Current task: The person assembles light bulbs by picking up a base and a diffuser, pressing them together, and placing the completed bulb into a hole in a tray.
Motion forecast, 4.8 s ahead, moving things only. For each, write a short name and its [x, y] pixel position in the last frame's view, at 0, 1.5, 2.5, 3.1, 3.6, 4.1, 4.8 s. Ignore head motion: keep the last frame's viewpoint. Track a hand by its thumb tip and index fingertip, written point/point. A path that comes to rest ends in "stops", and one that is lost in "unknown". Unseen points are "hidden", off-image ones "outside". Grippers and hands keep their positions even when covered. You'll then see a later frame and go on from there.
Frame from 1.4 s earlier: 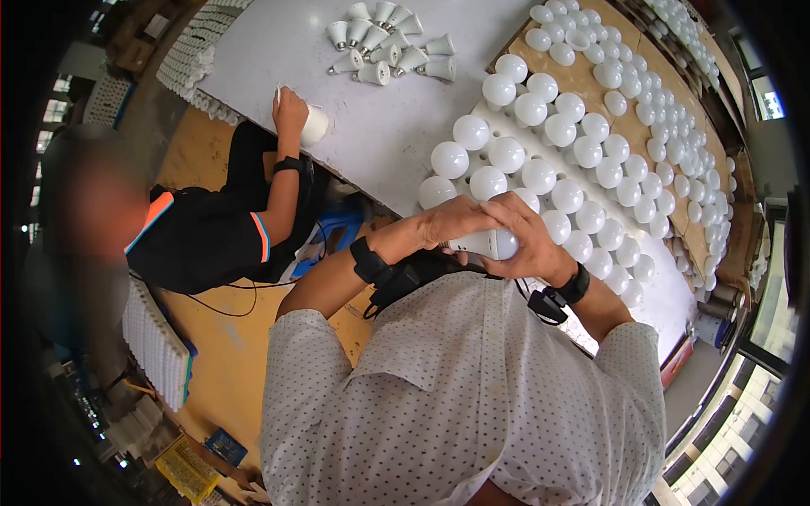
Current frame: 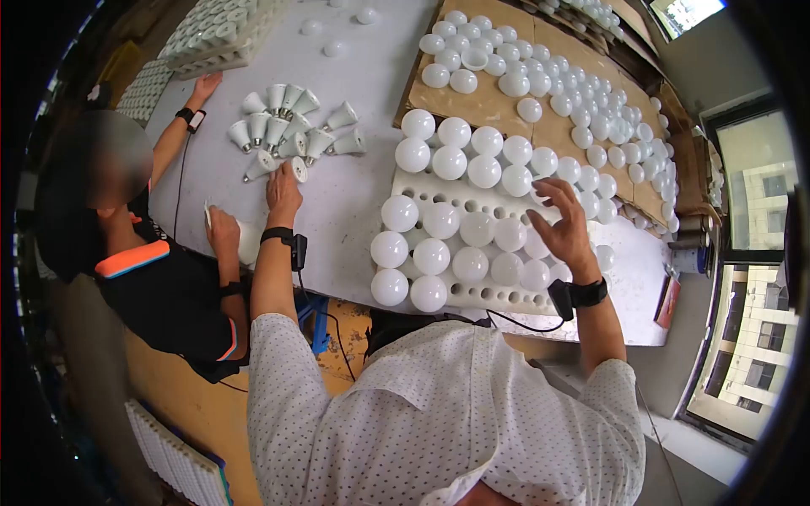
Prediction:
white conical bulb base: [295, 170] [551, 306] [508, 319] [522, 341] [516, 338] [515, 356] [494, 325]
white dome diffuser: [529, 109] [559, 269] [514, 298] [522, 317] [520, 308] [519, 327] [509, 280]
left hand: [291, 186]/[288, 166] [523, 311]/[519, 286] [498, 322]/[483, 301] [505, 339]/[493, 311] [515, 328]/[503, 297] [519, 326]/[502, 321] [497, 257]/[507, 299]
right hand: [531, 215]/[536, 185] [577, 295]/[552, 232] [501, 330]/[499, 272] [502, 332]/[512, 312] [498, 321]/[524, 287] [498, 332]/[509, 309] [489, 313]/[507, 262]

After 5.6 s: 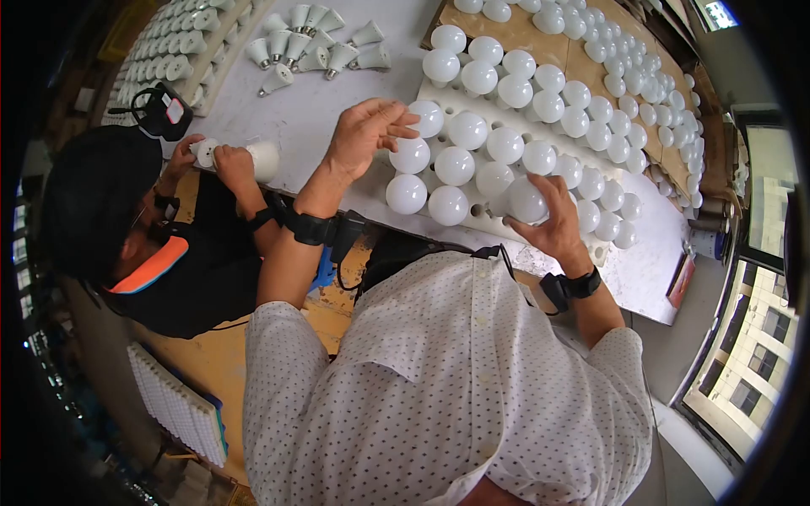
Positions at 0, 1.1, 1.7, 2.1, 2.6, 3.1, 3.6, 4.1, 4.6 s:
white dome diffuser: [529, 200] [487, 218] stops
white conical bulb base: [340, 58] [340, 58] [373, 90] [574, 173] [587, 222] [566, 229] [549, 241] [547, 246] [557, 252]
white dome diffuser: hidden hidden [636, 100] [646, 179] [615, 223] [598, 229] [565, 245] [559, 253] [567, 261]
left hand: [398, 107]/[407, 110] [362, 72]/[349, 60] [379, 96]/[370, 76] [565, 201]/[565, 179] [579, 245]/[578, 230] [562, 254]/[558, 235] [541, 268]/[534, 249] [538, 267]/[533, 240] [548, 273]/[532, 250]
right hand: [513, 220]/[528, 174] [641, 169]/[651, 152] [630, 107]/[642, 95] [647, 199]/[646, 151] [620, 248]/[617, 186] [572, 257]/[599, 196] [542, 268]/[563, 212] [537, 264]/[557, 221] [543, 269]/[563, 241]

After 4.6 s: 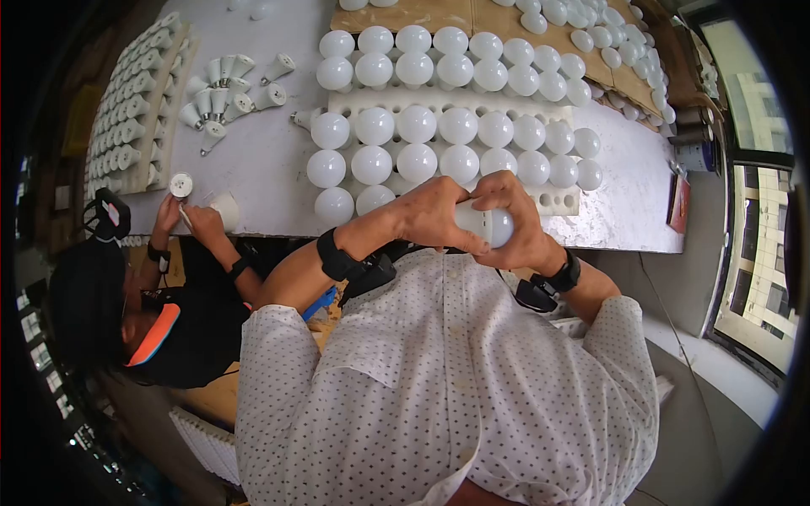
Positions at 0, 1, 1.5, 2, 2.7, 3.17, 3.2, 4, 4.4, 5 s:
white conical bulb base: [472, 224] [452, 202] hidden hidden hidden hidden hidden hidden hidden hidden
white dome diffuser: [500, 228] [469, 203] [462, 204] stops
white conical bulb base: [305, 121] [305, 121] [305, 121] [298, 43] [381, 104] [489, 175] [489, 176] [458, 207] [465, 220] [472, 187]
white dome diffuser: hidden hidden hidden [577, 22] [578, 50] [541, 163] [540, 164] [484, 209] [491, 223] [495, 190]
left hand: [479, 247]/[463, 225] [257, 121]/[251, 111] [299, 90]/[281, 76] [305, 82]/[290, 75] [399, 151]/[397, 124] [506, 215]/[502, 183] [505, 217]/[501, 186] [471, 241]/[454, 215] [475, 248]/[457, 218] [486, 229]/[471, 168]
right hand: [475, 243]/[479, 209] [475, 222]/[460, 185] [503, 162]/[501, 124] [556, 34]/[564, 23] [586, 64]/[576, 31] [556, 187]/[532, 127] [555, 190]/[531, 129] [463, 238]/[465, 177] [467, 234]/[468, 203] [480, 220]/[499, 153]

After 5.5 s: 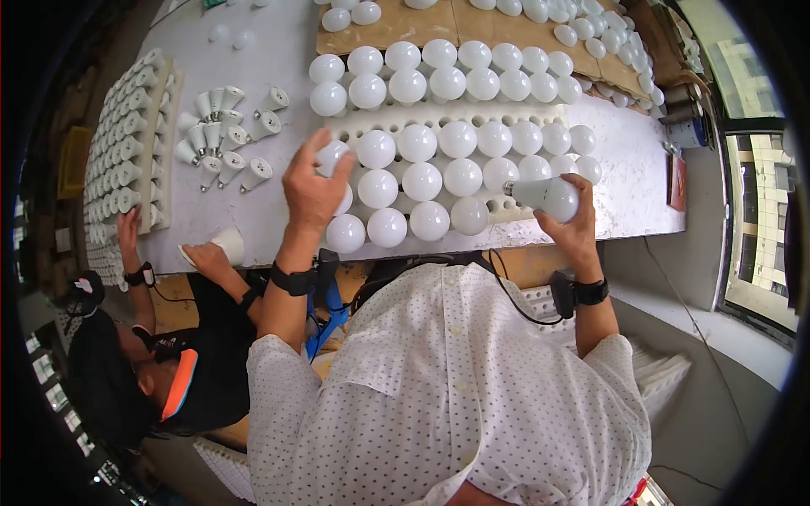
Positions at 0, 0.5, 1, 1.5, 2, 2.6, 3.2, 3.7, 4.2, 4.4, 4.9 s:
white dome diffuser: [561, 200] [506, 212] stops
white conical bulb base: [256, 173] [252, 165] [262, 180] [262, 222] [509, 165] [515, 217] [485, 233] [488, 241] [511, 239] [514, 233] [541, 204]
white dome diffuser: hidden hidden [601, 43] [565, 33] [605, 152] [557, 201] [510, 226] [509, 238] [524, 244] [524, 241] [550, 210]
left hand: [349, 156]/[327, 131] [251, 184]/[242, 167] [275, 188]/[264, 188] [283, 225]/[273, 213] [515, 202]/[512, 169] [525, 251]/[526, 224] [496, 264]/[483, 240] [501, 267]/[492, 236] [519, 261]/[507, 237] [530, 257]/[512, 238] [398, 138]/[394, 127]
right hand: [537, 212]/[561, 171] [519, 221]/[528, 183] [601, 80]/[606, 69] [559, 38]/[573, 26] [608, 175]/[600, 123] [575, 232]/[554, 168] [500, 268]/[499, 202] [493, 258]/[491, 219] [516, 256]/[524, 227] [523, 253]/[529, 221] [550, 216]/[563, 191]

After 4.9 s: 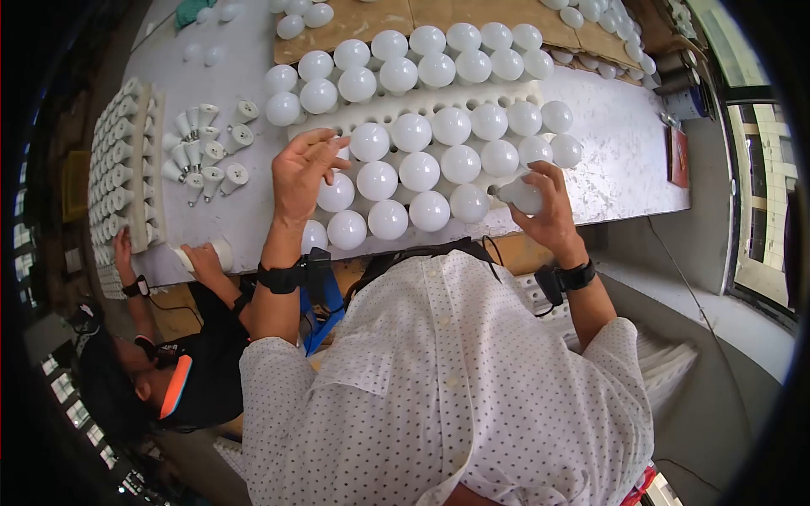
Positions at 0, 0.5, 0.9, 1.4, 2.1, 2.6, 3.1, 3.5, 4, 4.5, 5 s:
white conical bulb base: [234, 178] [237, 186] [252, 195] [233, 235] [452, 179] [460, 213] [459, 226] [458, 234] [521, 215] hidden hidden
white dome diffuser: hidden hidden hidden [565, 20] [553, 164] [522, 189] [504, 212] [493, 231] [553, 218] [567, 187] [563, 188]
left hand: [332, 145]/[332, 132] [234, 201]/[227, 184] [264, 205]/[245, 201] [230, 237]/[228, 229] [461, 211]/[466, 183] [476, 242]/[482, 210] [468, 255]/[463, 228] [467, 261]/[460, 229] [492, 246]/[476, 211] [546, 199]/[558, 181] [542, 195]/[546, 182]
right hand: [518, 205]/[527, 176] [540, 160]/[548, 135] [584, 46]/[592, 37] [555, 20]/[571, 10] [559, 180]/[548, 132] [537, 220]/[512, 154] [484, 258]/[480, 189] [465, 260]/[457, 209] [530, 233]/[551, 190] [571, 194]/[587, 160] [580, 176]/[582, 146]

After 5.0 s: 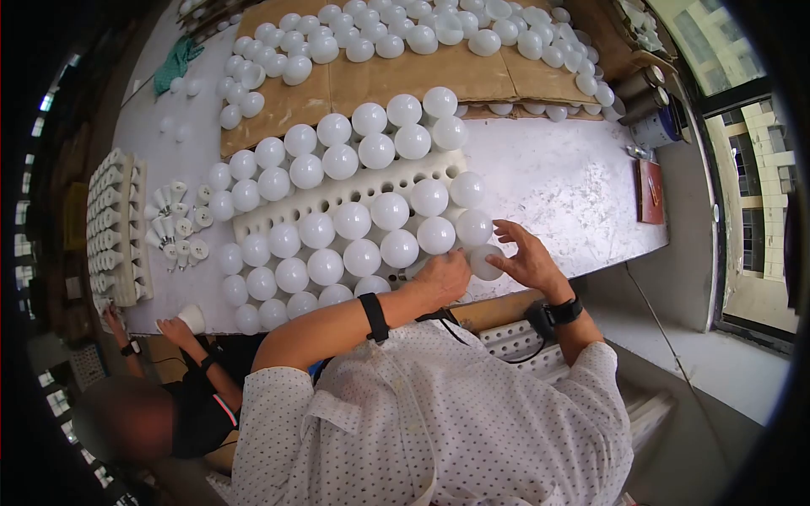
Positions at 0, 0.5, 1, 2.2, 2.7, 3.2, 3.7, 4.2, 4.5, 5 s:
white dome diffuser: [487, 262] [480, 160] stops
white conical bulb base: [197, 249] [197, 249] [197, 249] [200, 247] [202, 241] [336, 304] [391, 298] [387, 317] [391, 334] [453, 287]
white dome diffuser: hidden [602, 94] [587, 80] [543, 239] [451, 316] [388, 301] [422, 305] [400, 333] [403, 354] [475, 298]
left hand: [452, 278]/[457, 263] [418, 294]/[424, 286] [414, 292]/[419, 283] [191, 260]/[182, 247] [205, 249]/[192, 245] [313, 358]/[327, 312] [383, 344]/[396, 317] [389, 356]/[384, 340] [391, 366]/[387, 348] [391, 337]/[389, 313]
right hand: [488, 258]/[496, 221] [580, 99]/[597, 90] [575, 84]/[598, 77] [551, 247]/[547, 214] [437, 338]/[471, 276] [399, 325]/[385, 254] [421, 335]/[409, 267] [398, 359]/[376, 310] [390, 360]/[374, 341] [457, 311]/[471, 281]

